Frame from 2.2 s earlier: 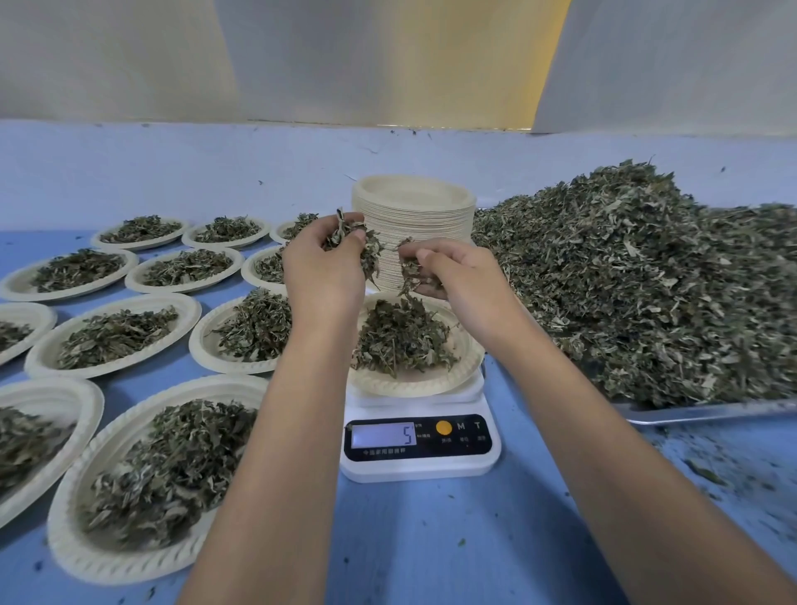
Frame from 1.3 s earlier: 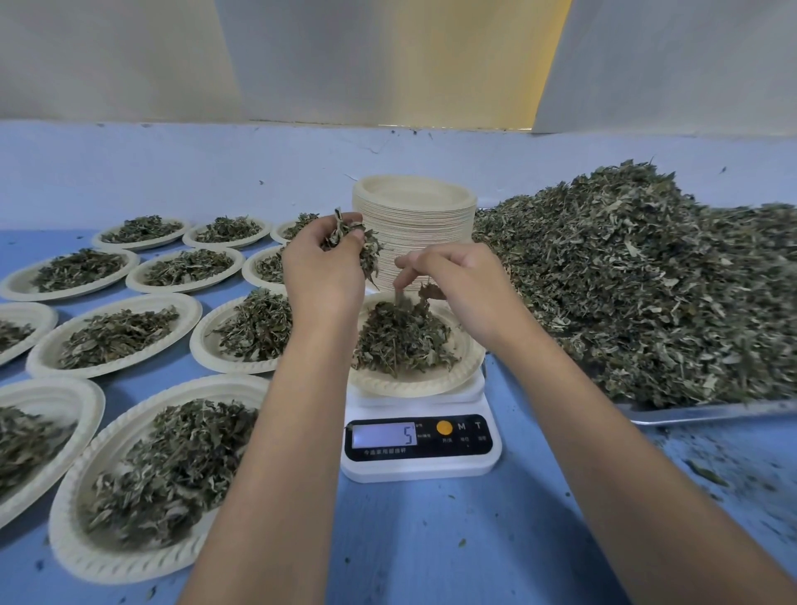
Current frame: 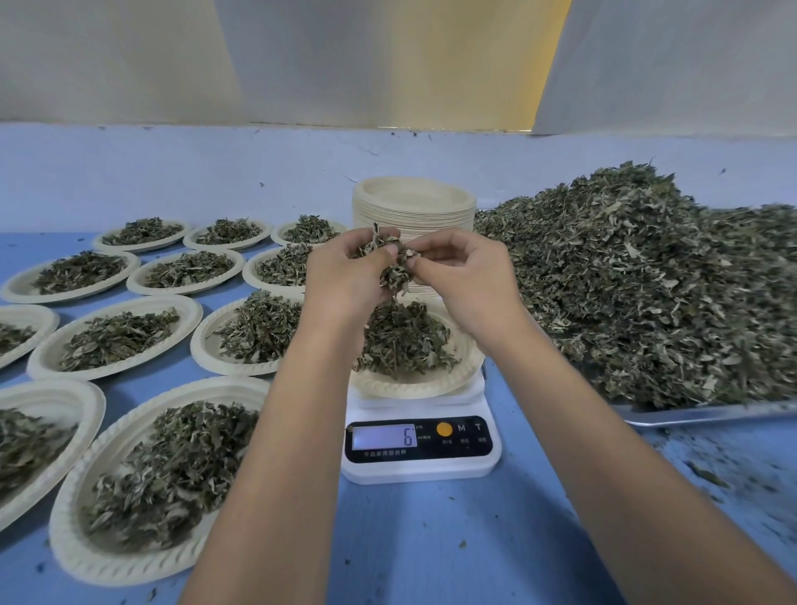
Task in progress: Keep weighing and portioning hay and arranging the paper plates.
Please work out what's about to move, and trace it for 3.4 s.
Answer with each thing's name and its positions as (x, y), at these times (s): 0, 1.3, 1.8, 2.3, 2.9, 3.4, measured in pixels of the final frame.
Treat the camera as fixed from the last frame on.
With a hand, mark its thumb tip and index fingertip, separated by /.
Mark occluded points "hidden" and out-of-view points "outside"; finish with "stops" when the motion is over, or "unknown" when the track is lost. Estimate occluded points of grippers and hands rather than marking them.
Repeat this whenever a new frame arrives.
bunch of dried hay: (389, 258) (402, 250) (541, 249) hidden hidden hidden
left hand: (393, 248)/(400, 234) (403, 238)/(403, 220) (541, 264)/(560, 255) (604, 304)/(631, 280) (548, 290)/(567, 261) (319, 266)/(341, 239)
right hand: (407, 262)/(408, 247) (425, 228)/(397, 224) (548, 245)/(528, 235) (599, 272)/(597, 271) (560, 275)/(553, 247) (477, 280)/(464, 270)

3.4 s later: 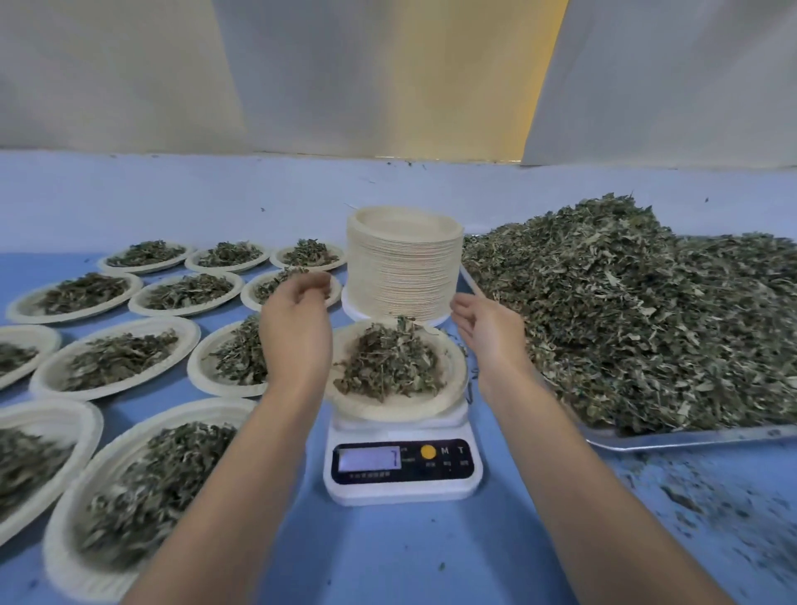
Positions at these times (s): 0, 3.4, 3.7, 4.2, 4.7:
beige paper plate: (405, 225) (405, 225) (405, 225) (396, 220) (387, 192)
left hand: (311, 293)/(332, 268) (236, 238)/(257, 216) (318, 261)/(339, 236) (337, 279)/(358, 256) (333, 262)/(348, 247)
right hand: (462, 306)/(450, 296) (280, 227)/(276, 228) (387, 219)/(387, 210) (387, 229)/(392, 240) (386, 218)/(378, 217)

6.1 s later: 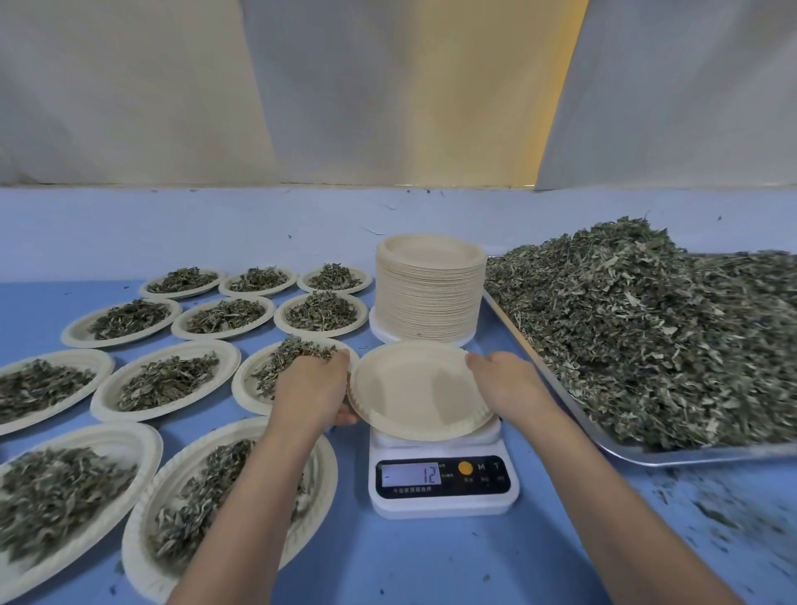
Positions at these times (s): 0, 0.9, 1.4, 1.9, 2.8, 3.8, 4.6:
handful of dried hay: hidden hidden hidden hidden (568, 325) (423, 374) (430, 384)
left hand: (340, 348)/(349, 381) (505, 300)/(534, 323) (493, 301)/(522, 325) (486, 303)/(512, 329) (456, 291)/(485, 317) (366, 269)/(403, 279) (379, 275)/(414, 285)
right hand: (471, 353)/(486, 381) (592, 398)/(599, 439) (563, 332)/(573, 336) (546, 325)/(546, 315) (556, 311)/(555, 319) (399, 313)/(393, 343) (442, 285)/(421, 273)

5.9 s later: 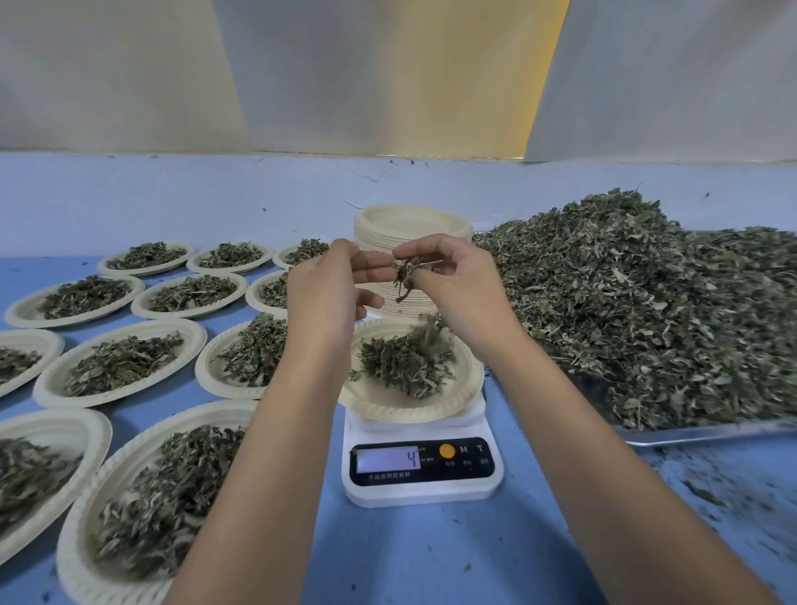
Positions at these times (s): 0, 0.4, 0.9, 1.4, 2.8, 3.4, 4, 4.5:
bunch of dried hay: hidden hidden hidden hidden hidden (553, 258) (398, 278) (407, 289)
left hand: (352, 247)/(389, 260) (347, 252)/(386, 261) (346, 253)/(384, 262) (399, 263)/(437, 279) (411, 271)/(447, 289) (353, 252)/(390, 265) (340, 266)/(360, 265) (335, 275)/(356, 268)
right hand: (416, 277)/(396, 254) (405, 270)/(395, 254) (414, 275)/(398, 256) (488, 278)/(470, 267) (525, 326)/(522, 312) (547, 247)/(543, 251) (390, 284)/(376, 270) (386, 301)/(376, 286)

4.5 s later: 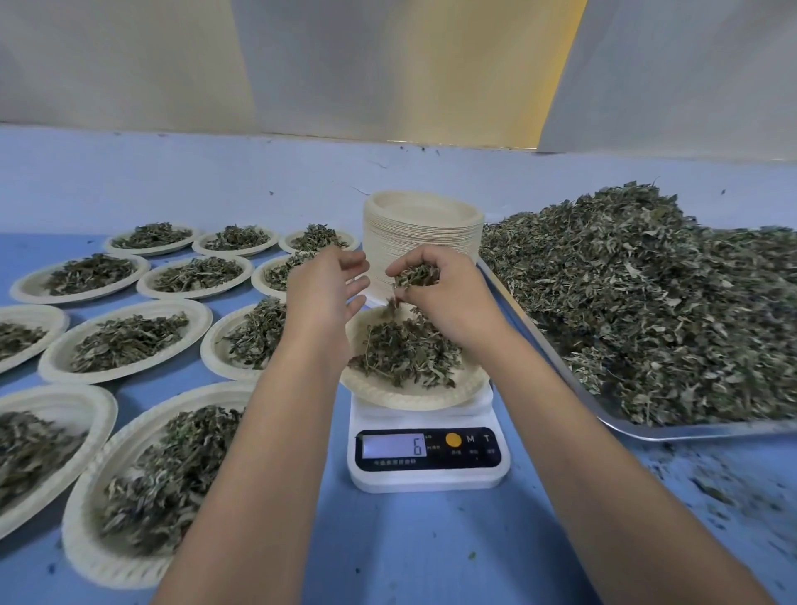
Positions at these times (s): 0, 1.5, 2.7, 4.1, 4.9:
bunch of dried hay: (417, 276) (428, 263) (433, 258) hidden hidden
left hand: (345, 258)/(367, 252) (346, 263)/(369, 257) (345, 263)/(370, 258) (569, 333)/(599, 329) (554, 322)/(585, 310)
right hand: (396, 287)/(386, 271) (407, 261)/(404, 238) (422, 249)/(410, 231) (568, 314)/(555, 280) (562, 314)/(545, 285)

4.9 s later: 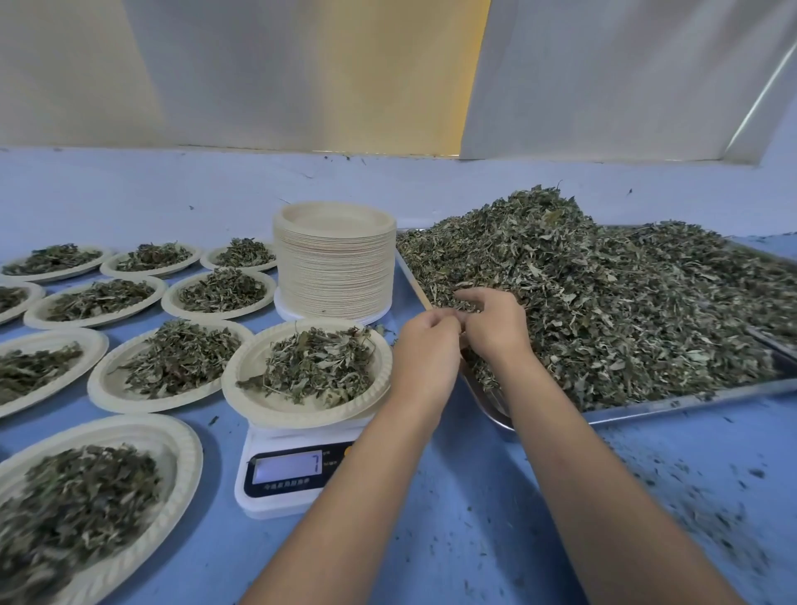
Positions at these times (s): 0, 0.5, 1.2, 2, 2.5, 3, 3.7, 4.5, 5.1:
beige paper plate: (309, 372) (309, 372) (317, 369) (95, 276) outside outside outside outside outside
left hand: (452, 325)/(477, 312) (359, 294)/(381, 282) (234, 341)/(237, 309) outside outside outside outside outside (172, 233)/(186, 222)
right hand: (470, 316)/(455, 289) (399, 273)/(375, 284) (370, 306)/(357, 298) (180, 277)/(176, 278) (8, 231)/(22, 243) (8, 259)/outside (8, 273)/outside (4, 271)/outside (204, 210)/(209, 221)

